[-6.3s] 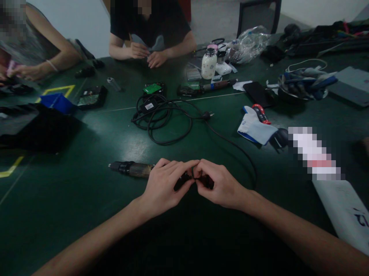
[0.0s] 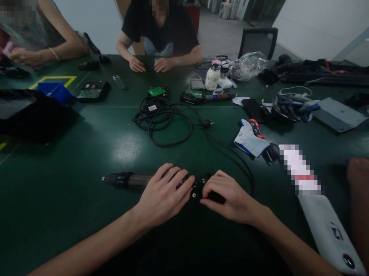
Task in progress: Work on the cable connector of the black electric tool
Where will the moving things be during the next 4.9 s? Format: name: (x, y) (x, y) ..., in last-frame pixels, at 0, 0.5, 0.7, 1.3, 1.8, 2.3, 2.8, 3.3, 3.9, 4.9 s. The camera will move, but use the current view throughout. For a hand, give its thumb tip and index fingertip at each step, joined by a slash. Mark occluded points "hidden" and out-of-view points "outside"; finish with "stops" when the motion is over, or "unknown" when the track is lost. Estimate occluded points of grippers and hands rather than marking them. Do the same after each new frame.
black power cable with connector: (214, 195) (217, 179) (217, 181) (215, 187) (215, 188) (213, 189) (213, 191) (213, 190) (213, 190) (208, 187)
left hand: (190, 187)/(195, 176) (191, 186)/(196, 177) (190, 186)/(196, 177) (190, 192)/(195, 183) (191, 192)/(196, 183) (191, 193)/(196, 184) (192, 193)/(198, 184) (193, 193)/(198, 185) (194, 192)/(198, 184) (190, 187)/(192, 182)
right hand: (203, 198)/(206, 198) (212, 174)/(213, 180) (212, 178)/(214, 186) (204, 188)/(201, 186) (205, 188)/(200, 186) (205, 190)/(204, 190) (204, 191)/(201, 190) (205, 192)/(201, 190) (204, 192)/(202, 190) (199, 188)/(197, 187)

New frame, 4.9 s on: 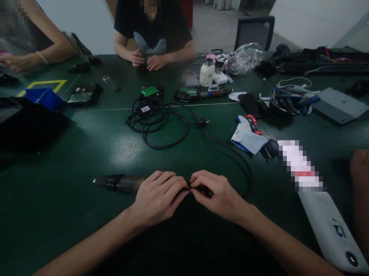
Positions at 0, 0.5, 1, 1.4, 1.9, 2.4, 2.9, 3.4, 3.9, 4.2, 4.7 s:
right hand: (195, 191)/(193, 191) (192, 188)/(190, 188) stops

